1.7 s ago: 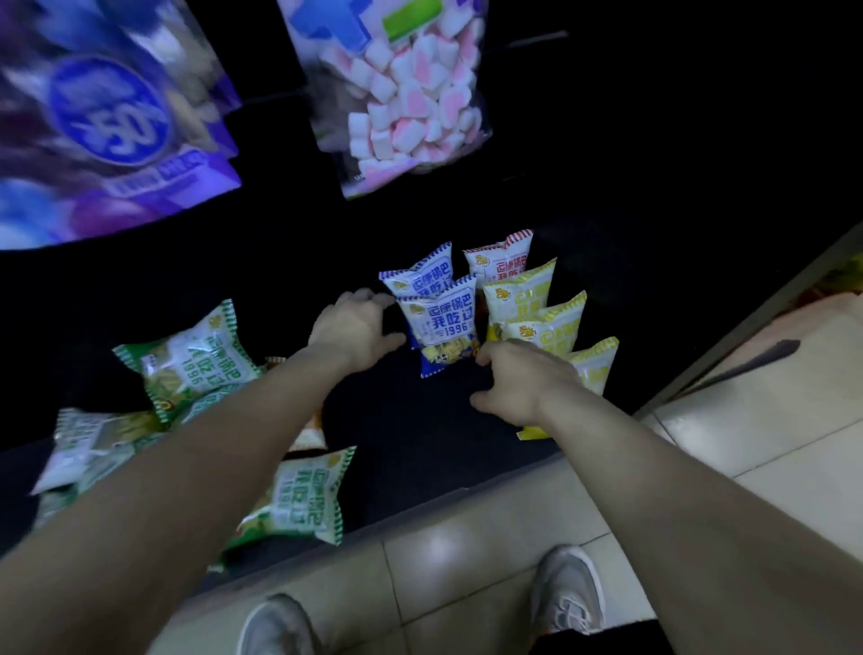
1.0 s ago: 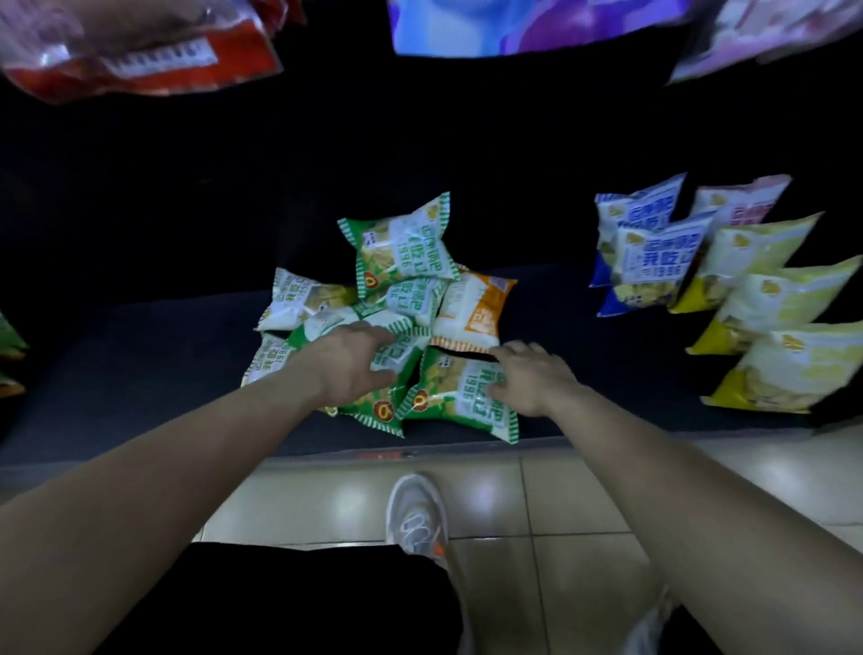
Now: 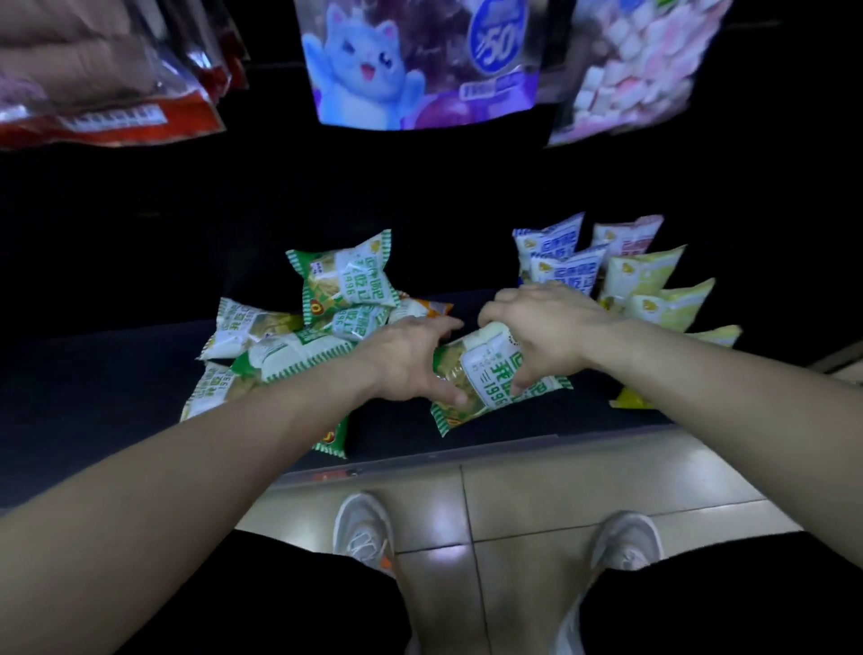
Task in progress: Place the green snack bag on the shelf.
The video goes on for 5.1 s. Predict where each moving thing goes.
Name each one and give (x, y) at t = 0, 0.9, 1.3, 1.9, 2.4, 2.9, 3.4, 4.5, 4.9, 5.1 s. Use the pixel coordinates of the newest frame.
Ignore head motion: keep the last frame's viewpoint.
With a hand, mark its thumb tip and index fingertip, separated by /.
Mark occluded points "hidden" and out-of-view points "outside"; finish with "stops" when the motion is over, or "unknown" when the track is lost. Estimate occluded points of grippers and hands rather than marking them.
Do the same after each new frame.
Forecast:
green snack bag: (485, 374) (586, 349) (570, 324) (584, 328) (571, 326) stops
orange snack bag: (419, 312) (419, 312) (419, 312) (419, 312) (419, 312) (419, 312) (416, 334) (461, 327) (549, 354) (584, 367)
left hand: (464, 402)/(460, 320) (588, 350)/(578, 279) (570, 323)/(544, 275) (575, 328)/(560, 287) (472, 328)/(457, 287) (343, 349)/(334, 308) (347, 336)/(339, 298) (407, 323)/(393, 269) (547, 355)/(539, 277) (588, 370)/(574, 305)
right hand: (510, 398)/(482, 325) (603, 362)/(602, 299) (653, 345)/(672, 310) (640, 359)/(648, 327) (548, 331)/(556, 309) (424, 370)/(436, 343) (430, 345)/(435, 327) (473, 322)/(476, 292) (579, 347)/(583, 312) (628, 358)/(631, 295)

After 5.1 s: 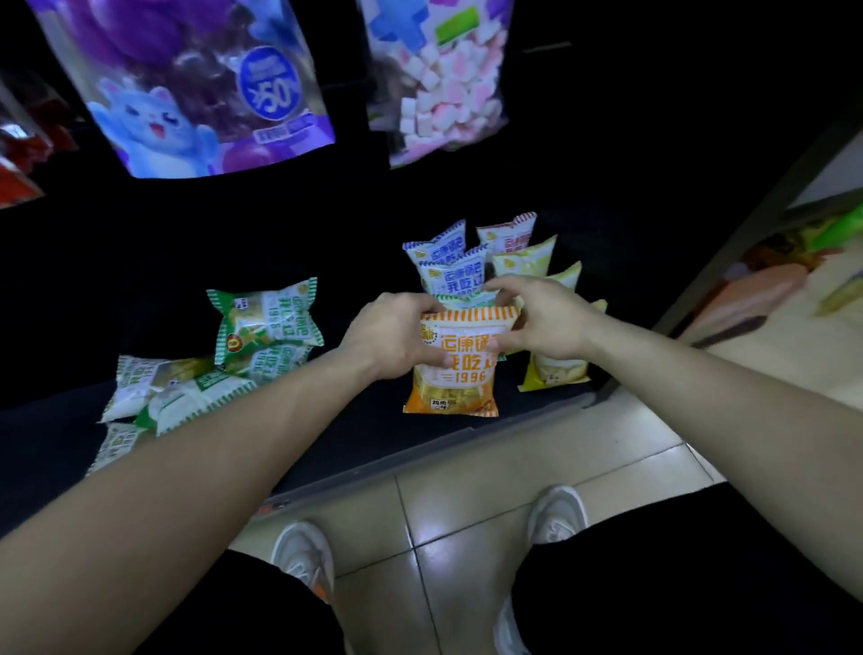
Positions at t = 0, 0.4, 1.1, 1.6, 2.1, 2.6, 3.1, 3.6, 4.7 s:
orange snack bag: (458, 361) (485, 370) (487, 360) (473, 367) stops
green snack bag: (200, 400) (200, 400) (200, 400) (190, 399) (181, 399) (166, 408) (139, 349) (288, 375) (385, 290)
left hand: (453, 363)/(438, 306) (489, 370)/(466, 333) (479, 347)/(454, 302) (238, 385)/(214, 339) (155, 424)/(138, 377) (151, 440)/(134, 397) (80, 398)/(42, 354) (248, 358)/(230, 293) (373, 279)/(360, 258)
right hand: (484, 345)/(484, 289) (575, 341)/(578, 322) (521, 338)/(523, 316) (352, 361)/(353, 329) (212, 395)/(222, 366) (189, 430)/(189, 392) (150, 307)/(160, 300) (294, 305)/(316, 316) (451, 307)/(452, 298)

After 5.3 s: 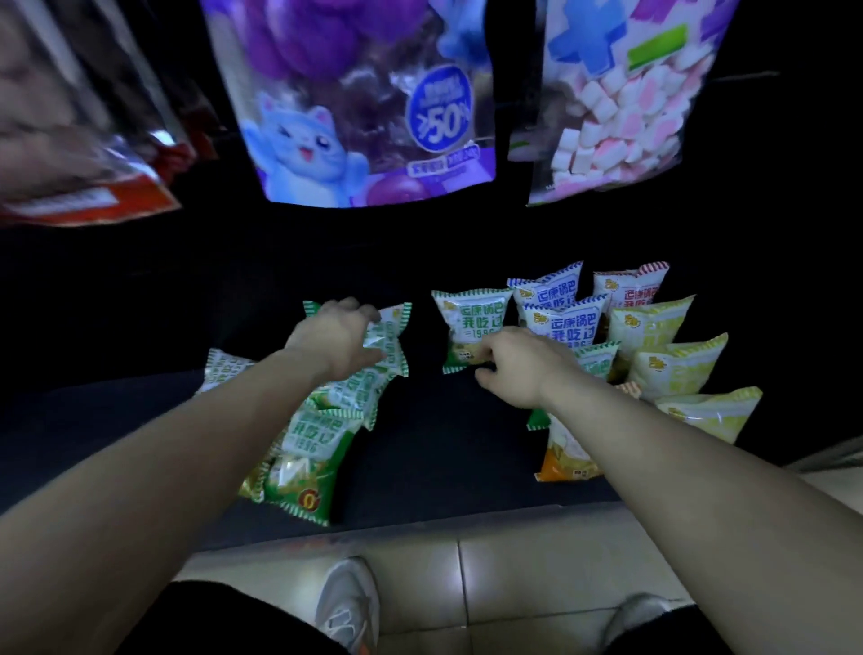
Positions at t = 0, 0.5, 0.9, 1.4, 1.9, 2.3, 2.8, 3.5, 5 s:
green snack bag: (375, 334) (375, 334) (353, 333) (350, 339) (472, 419) (480, 377) (495, 363) (493, 360) (478, 355)
green snack bag: (353, 392) (353, 392) (353, 392) (353, 392) (353, 392) (353, 392) (353, 392) (353, 392) (326, 368)
left hand: (384, 349)/(376, 312) (286, 386)/(272, 354) (287, 382)/(273, 355) (302, 354)/(277, 310) (466, 415)/(458, 344) (476, 375)/(457, 328) (489, 358)/(469, 324) (481, 350)/(462, 305) (274, 432)/(265, 395)
right hand: (478, 370)/(477, 352) (372, 353)/(404, 337) (350, 350)/(406, 327) (355, 370)/(372, 300) (490, 442)/(475, 345) (561, 367)/(578, 310) (569, 383)/(574, 339) (547, 386)/(549, 341) (346, 382)/(366, 367)

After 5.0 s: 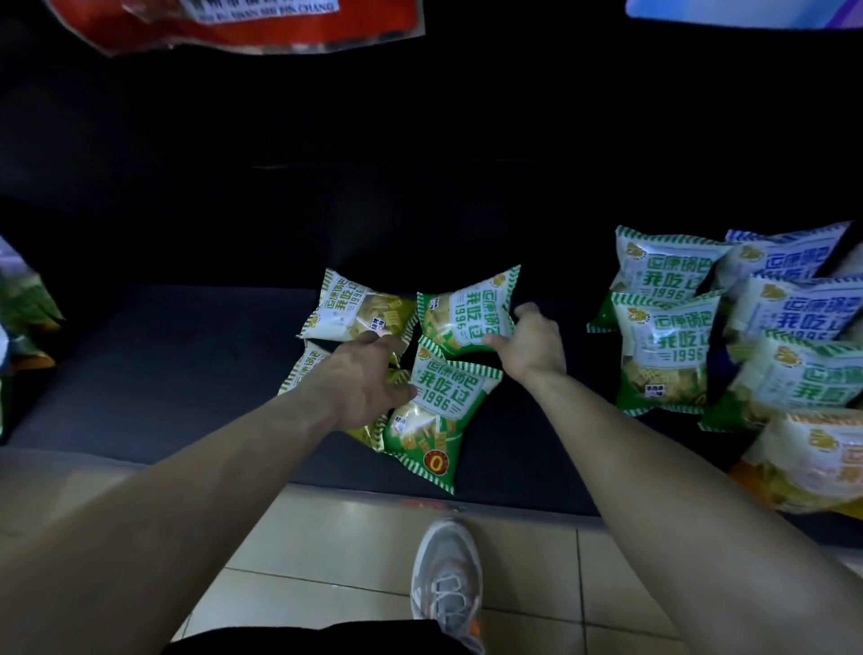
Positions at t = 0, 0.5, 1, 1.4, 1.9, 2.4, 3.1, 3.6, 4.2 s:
green snack bag: (468, 315) (577, 291) (782, 482) (731, 423) (705, 395) (708, 408) (694, 391) stops
left hand: (417, 385)/(401, 337) (466, 331)/(443, 273) (758, 486)/(734, 348) (722, 431)/(685, 348) (693, 393)/(664, 330) (700, 409)/(668, 337) (619, 381)/(597, 295) (380, 433)/(361, 370) (381, 403)/(368, 355)
right hand: (488, 335)/(511, 320) (622, 292)/(625, 237) (808, 453)/(786, 376) outside (855, 427)/(841, 355) (848, 441)/(824, 367) (742, 416)/(731, 336) (465, 423)/(490, 382) (418, 439)/(460, 374)

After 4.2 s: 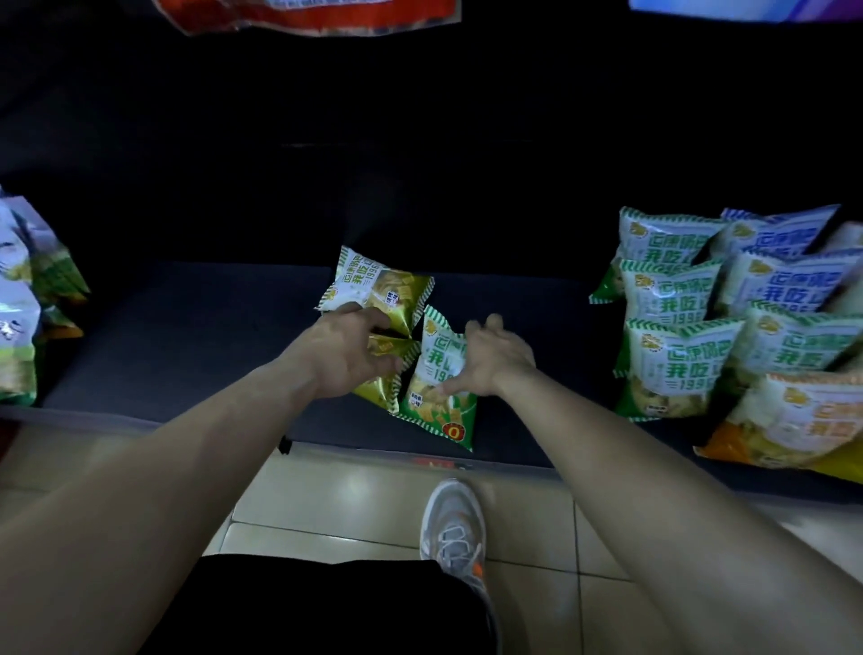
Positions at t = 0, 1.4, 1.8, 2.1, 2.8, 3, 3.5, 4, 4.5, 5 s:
green snack bag: (666, 294) (666, 294) (666, 294) (666, 294) (666, 294) (666, 294) (695, 297) (663, 292) (686, 299) (678, 289)
green snack bag: (442, 380) (691, 436) (729, 447) (725, 442) (705, 432) (709, 437) (686, 433) (686, 433) (686, 433) (679, 420)
left hand: (402, 360)/(388, 320) (642, 403)/(638, 338) (720, 462)/(710, 361) (746, 471)/(728, 376) (702, 447)/(709, 370) (708, 462)/(718, 368) (715, 324)/(684, 264) (670, 303)/(644, 248) (691, 303)/(677, 271) (672, 290)/(666, 256)
right hand: (433, 398)/(470, 343) (705, 462)/(708, 385) (770, 444)/(797, 347) (828, 454)/(844, 357) (839, 456)/(823, 373) (817, 465)/(825, 367) (753, 443)/(775, 323) (705, 452)/(706, 315) (705, 453)/(708, 318) (700, 433)/(696, 310)

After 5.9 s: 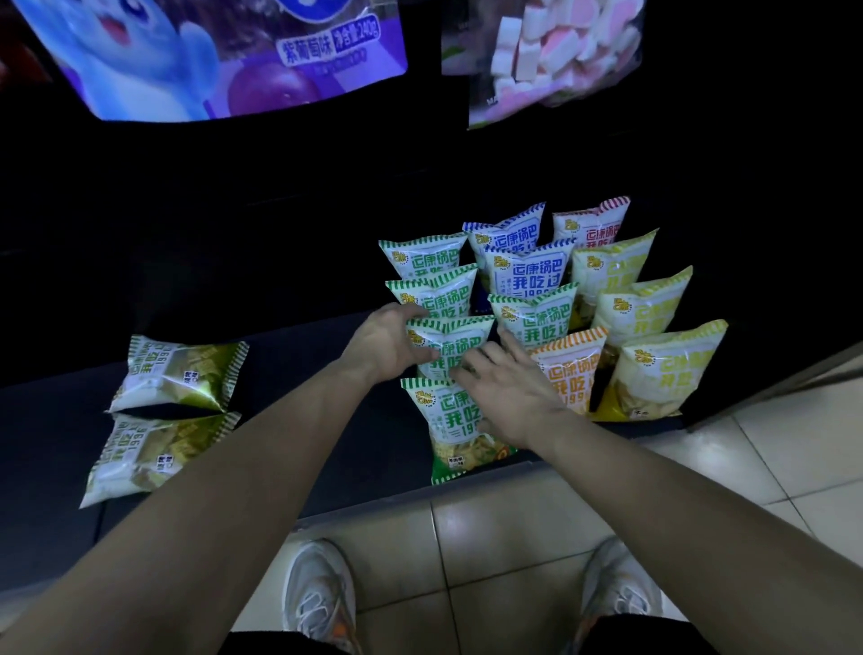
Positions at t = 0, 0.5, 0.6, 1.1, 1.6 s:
green snack bag: (449, 346) (451, 342) (451, 341) (430, 350) (407, 360)
green snack bag: (458, 425) (460, 408) (460, 409) (457, 416) (457, 416)
left hand: (439, 351)/(426, 307) (437, 351)/(420, 319) (439, 350)/(421, 318) (275, 387)/(261, 337) (72, 495)/(48, 456)
right hand: (480, 423)/(453, 366) (476, 417)/(463, 358) (479, 420)/(465, 358) (382, 398)/(390, 328) (182, 455)/(203, 401)

